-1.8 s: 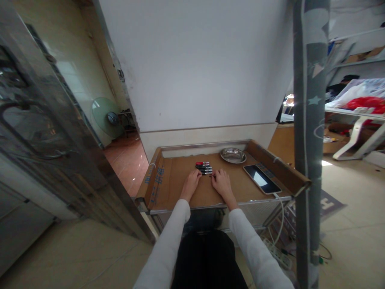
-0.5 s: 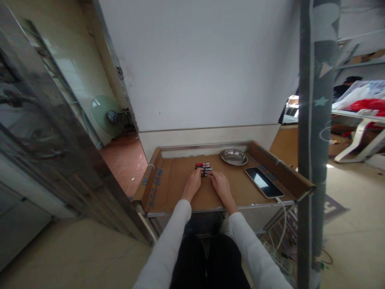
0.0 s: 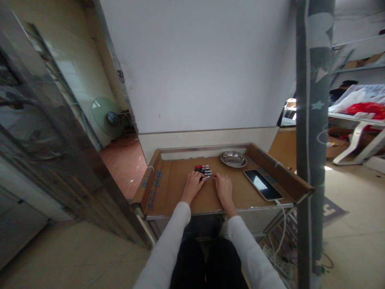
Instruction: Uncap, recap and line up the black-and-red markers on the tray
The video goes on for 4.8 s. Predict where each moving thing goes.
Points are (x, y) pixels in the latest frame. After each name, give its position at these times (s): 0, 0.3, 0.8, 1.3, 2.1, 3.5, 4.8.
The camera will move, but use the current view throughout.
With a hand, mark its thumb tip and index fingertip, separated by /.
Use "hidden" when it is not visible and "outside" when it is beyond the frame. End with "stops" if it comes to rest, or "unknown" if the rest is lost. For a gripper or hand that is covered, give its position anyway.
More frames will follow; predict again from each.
black-capped marker: (204, 178) (202, 177) (188, 173) (186, 171) stops
black-capped marker: (205, 173) (205, 173) (205, 173) (205, 175) (204, 176) (191, 175) (182, 173)
left hand: (205, 180)/(205, 179) (204, 178)/(205, 177) (190, 175)/(192, 173) (196, 175)/(198, 173) (204, 179)/(206, 178) (196, 177)/(197, 174) (201, 174)/(201, 174)
right hand: (215, 178)/(214, 177) (211, 178)/(207, 172) (215, 179)/(211, 176) (213, 178)/(211, 176) (208, 179)/(205, 178) (211, 178)/(207, 169) (211, 175)/(211, 174)

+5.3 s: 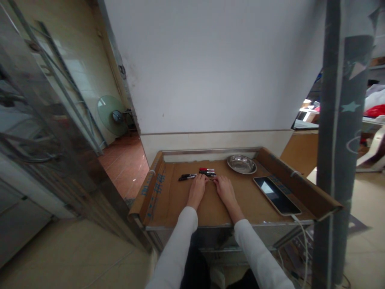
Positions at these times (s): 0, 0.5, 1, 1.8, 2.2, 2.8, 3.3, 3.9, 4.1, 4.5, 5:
black-capped marker: (206, 178) (206, 178) (208, 177) (207, 185) (197, 182) (185, 180) stops
left hand: (206, 180)/(208, 181) (205, 180)/(207, 181) (206, 181)/(212, 175) (208, 187)/(208, 185) (201, 184)/(202, 181) (192, 183)/(194, 178) (205, 181)/(207, 177) (209, 181)/(212, 181) (215, 186)/(218, 181) (213, 184)/(215, 182) (209, 177)/(210, 177)
right hand: (216, 181)/(214, 181) (214, 181)/(212, 181) (216, 183)/(214, 182) (219, 185)/(217, 185) (212, 189)/(207, 173) (218, 181)/(215, 173) (217, 181)/(215, 178) (219, 180)/(218, 180) (222, 180)/(222, 180) (221, 180)/(220, 181) (217, 181)/(215, 181)

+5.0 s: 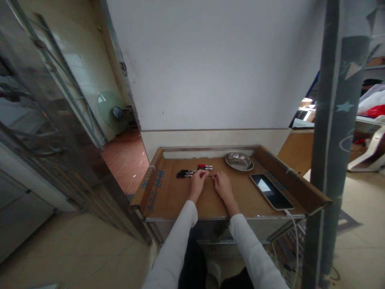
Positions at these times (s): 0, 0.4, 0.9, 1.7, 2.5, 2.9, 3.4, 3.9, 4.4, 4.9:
black-capped marker: (205, 169) (205, 170) (206, 173) (207, 179) (186, 179) (181, 177) stops
left hand: (207, 173)/(208, 174) (208, 173)/(208, 173) (208, 174)/(211, 174) (212, 181)/(211, 180) (189, 181)/(191, 177) (191, 178)/(195, 175) (205, 172)/(206, 166) (200, 172)/(204, 168) (200, 171)/(203, 168) (203, 173)/(206, 172)
right hand: (215, 177)/(213, 177) (217, 176)/(214, 176) (214, 177)/(211, 176) (220, 180)/(219, 180) (214, 181)/(212, 173) (212, 173)/(210, 169) (212, 173)/(211, 169) (213, 173)/(213, 173) stops

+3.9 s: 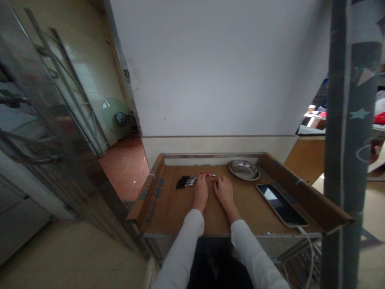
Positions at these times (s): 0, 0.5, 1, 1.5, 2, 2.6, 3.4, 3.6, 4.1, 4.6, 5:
red-capped marker: (208, 175) (208, 176) (207, 178) (207, 178) (209, 179) (206, 187) (184, 190) (185, 191) (183, 191) (184, 190) (189, 191)
left hand: (203, 181)/(207, 177) (203, 179)/(206, 176) (206, 182)/(209, 181) (209, 182)/(214, 181) (212, 184)/(215, 178) (210, 189)/(211, 187) (198, 191)/(203, 188) (205, 195)/(210, 196) (194, 191)/(198, 189) (185, 193)/(184, 189) (190, 193)/(192, 192)
right hand: (216, 182)/(217, 182) (217, 182)/(217, 182) (216, 182)/(215, 182) (215, 183)/(213, 182) (220, 185)/(217, 185) (217, 190)/(213, 186) (219, 190)/(215, 186) (218, 191)/(214, 190) (218, 190)/(214, 190) (217, 190)/(214, 189) (209, 184)/(205, 186)

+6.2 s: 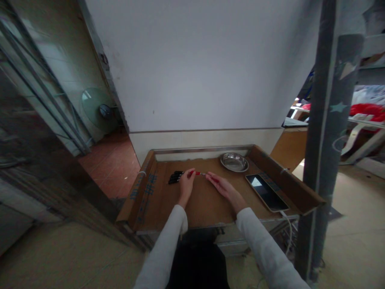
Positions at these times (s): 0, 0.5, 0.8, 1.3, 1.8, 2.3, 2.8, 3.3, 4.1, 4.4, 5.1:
black-capped marker: (174, 181) (174, 181) (174, 181) (174, 181) (174, 181) (174, 181) (178, 182) (195, 187) (205, 179) (200, 178) (200, 178)
left hand: (194, 173)/(195, 170) (196, 176)/(200, 176) (197, 177)/(201, 179) (200, 179)/(205, 176) (198, 177)/(200, 176) (197, 176)/(198, 174) (176, 187)/(177, 183) (196, 190)/(200, 188) (199, 177)/(198, 172) (191, 175)/(191, 174) (198, 180)/(201, 177)
right hand: (211, 176)/(210, 174) (205, 182)/(200, 172) (210, 182)/(210, 183) (208, 179)/(204, 179) (209, 176)/(205, 175) (209, 174)/(208, 171) (209, 178)/(206, 175) (202, 183)/(200, 182) (214, 178)/(207, 178) stops

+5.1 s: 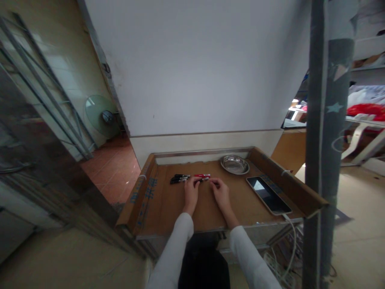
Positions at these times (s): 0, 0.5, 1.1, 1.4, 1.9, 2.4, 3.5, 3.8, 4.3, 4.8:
black-capped marker: (178, 181) (178, 181) (178, 181) (178, 181) (178, 181) (179, 181) (212, 212) (209, 207) (203, 191) (214, 182)
left hand: (198, 183)/(201, 180) (194, 185)/(200, 181) (200, 182)/(202, 182) (199, 181)/(201, 181) (198, 181)/(200, 180) (188, 182)/(189, 179) (192, 189)/(193, 191) (210, 210)/(204, 203) (203, 193)/(207, 189) (212, 179)/(213, 173)
right hand: (212, 182)/(209, 181) (210, 185)/(209, 185) (208, 182)/(208, 181) (209, 181)/(208, 181) (210, 181)/(210, 180) (210, 183)/(207, 183) (203, 187)/(199, 186) (209, 187)/(203, 187) (209, 182)/(206, 182) (214, 182)/(212, 178)

